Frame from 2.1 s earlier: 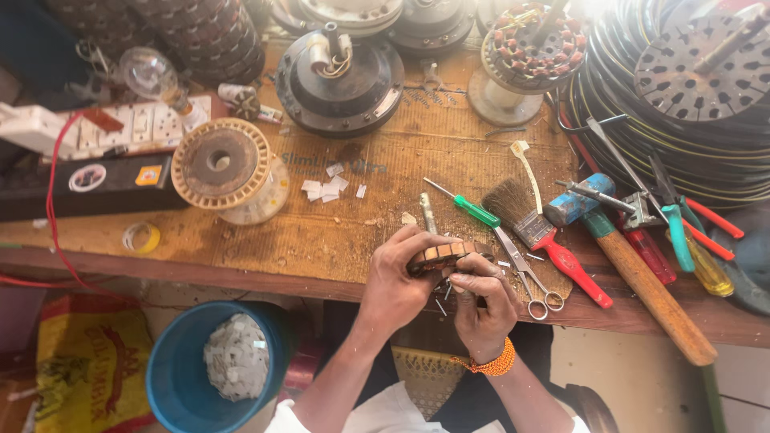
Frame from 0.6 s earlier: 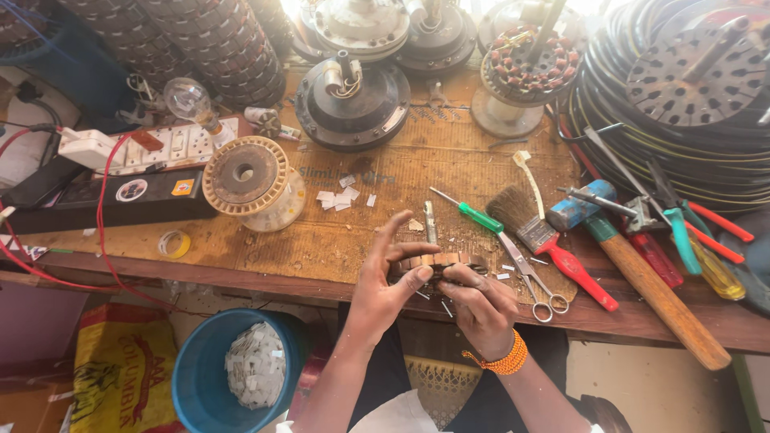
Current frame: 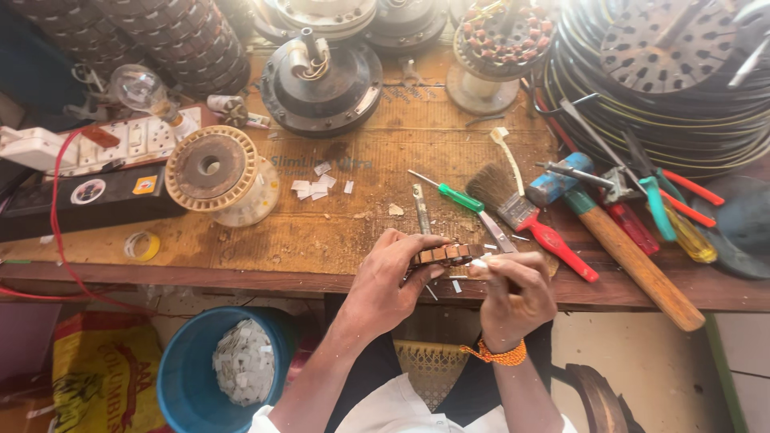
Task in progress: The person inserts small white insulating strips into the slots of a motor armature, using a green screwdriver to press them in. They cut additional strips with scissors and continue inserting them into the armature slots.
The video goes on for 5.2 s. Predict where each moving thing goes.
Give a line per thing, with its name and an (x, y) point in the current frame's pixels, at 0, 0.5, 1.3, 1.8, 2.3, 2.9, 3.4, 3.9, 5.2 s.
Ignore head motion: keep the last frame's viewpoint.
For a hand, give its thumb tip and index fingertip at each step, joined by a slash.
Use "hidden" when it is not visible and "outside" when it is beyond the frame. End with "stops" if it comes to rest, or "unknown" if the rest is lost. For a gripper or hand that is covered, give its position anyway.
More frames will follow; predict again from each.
round slotted motor armature with shaft: (443, 255) (444, 257) (440, 240) (434, 243) (433, 245) (429, 247) (429, 246) (436, 245) (427, 276)
small white insulating strip: (479, 263) (460, 264) (456, 266) (458, 266) (451, 256) (438, 252) (441, 251) (440, 252) (430, 287)
left hand: (439, 270)/(443, 238) (435, 279)/(443, 240) (436, 255)/(434, 213) (432, 252)/(436, 230) (437, 259)/(439, 234) (432, 257)/(436, 231) (444, 269)/(434, 227) (436, 264)/(437, 236) (433, 296)/(418, 255)
right hand: (485, 258)/(497, 260) (464, 265)/(474, 263) (458, 259)/(467, 257) (461, 256)/(470, 257) (463, 255)/(455, 250) (450, 255)/(447, 243) (455, 254)/(450, 244) (456, 260)/(449, 250) (434, 292)/(436, 249)

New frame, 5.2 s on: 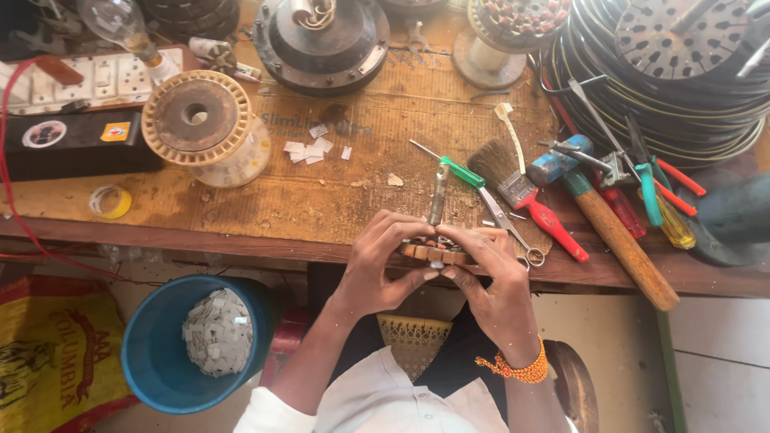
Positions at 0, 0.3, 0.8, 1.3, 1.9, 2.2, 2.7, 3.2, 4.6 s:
round slotted motor armature with shaft: (434, 253) (437, 261) (440, 263) (438, 266) (442, 272) (442, 270) (443, 268) (452, 255) (452, 220)
left hand: (439, 274)/(428, 230) (443, 282)/(433, 245) (442, 282)/(432, 247) (440, 283)/(431, 252) (432, 287)/(432, 256) (436, 284)/(429, 256) (428, 282)/(447, 251) (440, 266)/(453, 239) (445, 233)/(463, 198)
right hand: (440, 270)/(445, 226) (444, 279)/(448, 239) (441, 278)/(453, 239) (442, 276)/(446, 247) (445, 281)/(460, 243) (447, 276)/(454, 253) (449, 269)/(458, 231) (457, 262)/(464, 224) (476, 234)/(472, 232)

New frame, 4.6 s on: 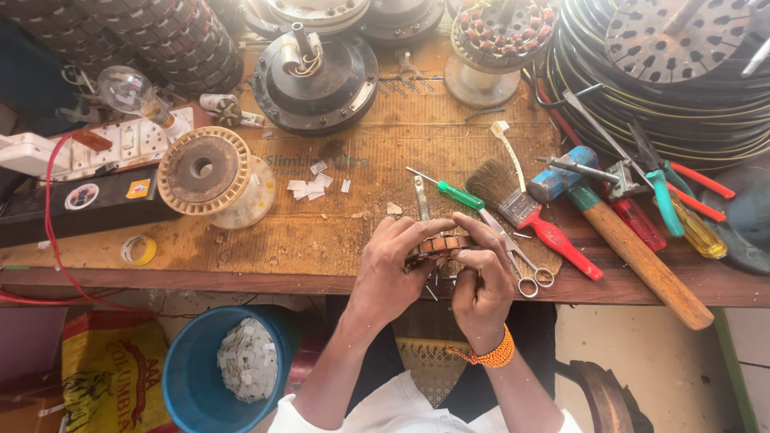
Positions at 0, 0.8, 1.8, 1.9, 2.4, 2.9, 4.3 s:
round slotted motor armature with shaft: (442, 245) (456, 241) (460, 242) (458, 242) (460, 242) (447, 229) (441, 237)
green-handled screwdriver: (450, 191) (450, 191) (523, 229) (523, 228) (509, 231) (501, 251) (486, 240)
left hand: (437, 258)/(449, 224) (456, 254)/(460, 229) (449, 259)/(455, 234) stops
right hand: (469, 257)/(462, 257) (502, 195)/(488, 186) (510, 238)/(565, 181) (507, 236)/(565, 181) (489, 241)/(531, 194) (478, 268)/(521, 235) (460, 241)/(494, 197)

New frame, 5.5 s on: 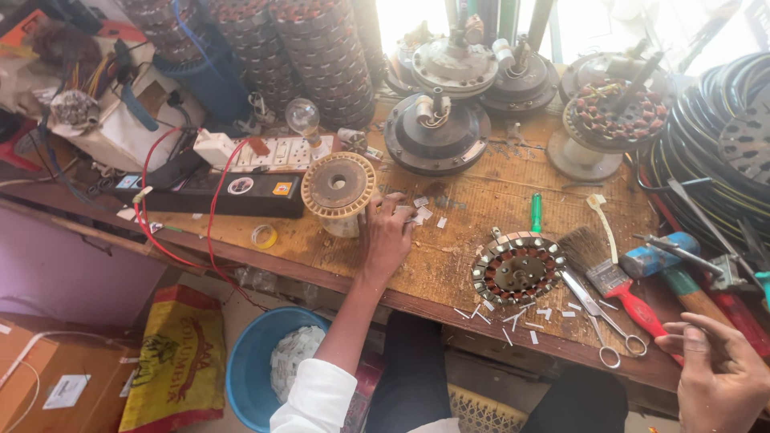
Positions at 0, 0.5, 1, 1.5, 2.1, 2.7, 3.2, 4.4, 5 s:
steel scissors: (591, 307) (591, 307) (591, 307) (591, 307) (591, 307) (584, 318) (601, 330) (469, 411) (468, 408)
small white insulating strip: hidden (426, 227) (485, 405) outside (468, 428) (456, 405) (447, 386) (451, 367) (446, 363)
left hand: (413, 226)/(413, 216) (418, 230)/(423, 230) (483, 413)/(482, 407) outside/(470, 424) outside/(460, 426) outside (441, 391)/(450, 375) (446, 360)/(447, 352) (442, 354)/(445, 350)
right hand: (691, 330)/(686, 328) (713, 364)/(707, 362) (489, 413)/(493, 403) outside/(488, 422) (474, 431)/(499, 405) (590, 364)/(607, 344) (604, 408)/(638, 364) outside outside

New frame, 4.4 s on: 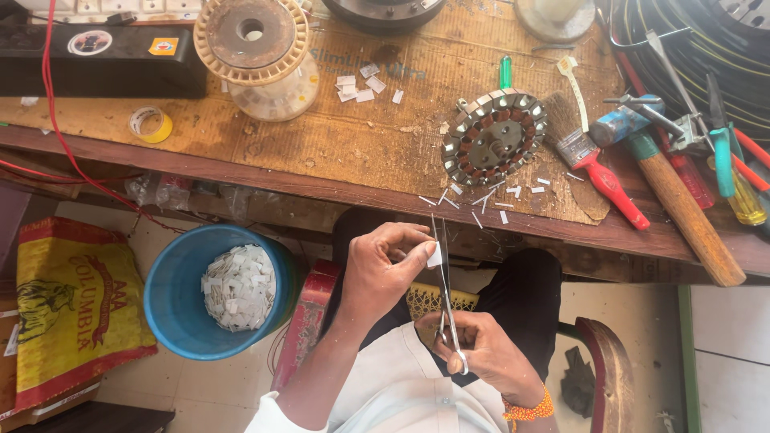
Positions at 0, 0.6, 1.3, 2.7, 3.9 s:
steel scissors: (445, 297) (442, 295) (543, 280) (542, 276) (442, 301)
small white insulating strip: (434, 254) (426, 251) (422, 242) (472, 280) (434, 264)
left hand: (430, 247)/(429, 239) (422, 242)/(424, 238) (423, 237)/(431, 229) (474, 296)/(485, 274) (430, 256)/(431, 248)
right hand: (439, 362)/(421, 331) (435, 354)/(425, 334) (507, 333)/(478, 282) (478, 287)/(489, 276) (429, 382)/(412, 332)

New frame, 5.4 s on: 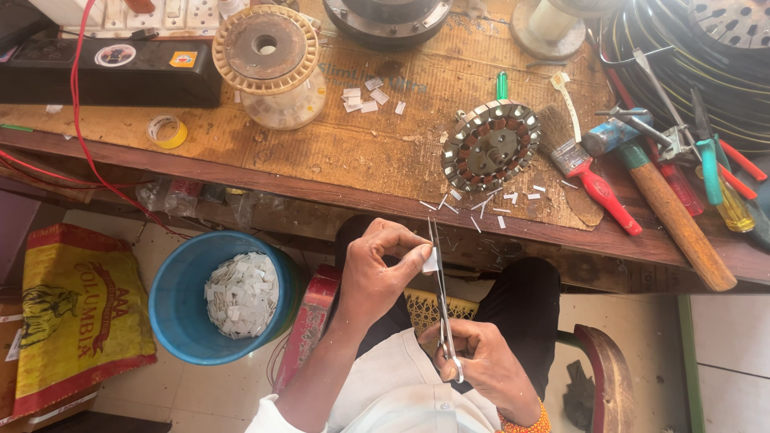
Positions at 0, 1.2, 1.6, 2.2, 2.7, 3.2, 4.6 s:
steel scissors: (442, 297) (448, 299) (557, 297) (595, 301) (455, 319) (459, 314) (581, 206)
small white insulating strip: (431, 260) (435, 268) (446, 259) (504, 298) (449, 259) (453, 271) (427, 236)
left hand: (425, 251)/(424, 246) (430, 259)/(430, 256) (437, 248)/(440, 246) (493, 303)/(499, 290) (438, 260)/(441, 255) (444, 271)/(448, 264) (422, 241)/(419, 236)
right hand: (430, 369)/(425, 346) (442, 373)/(432, 343) (500, 343)/(484, 295) (508, 302)/(523, 293) (442, 392)/(427, 341) (446, 391)/(438, 347) (585, 243)/(594, 230)

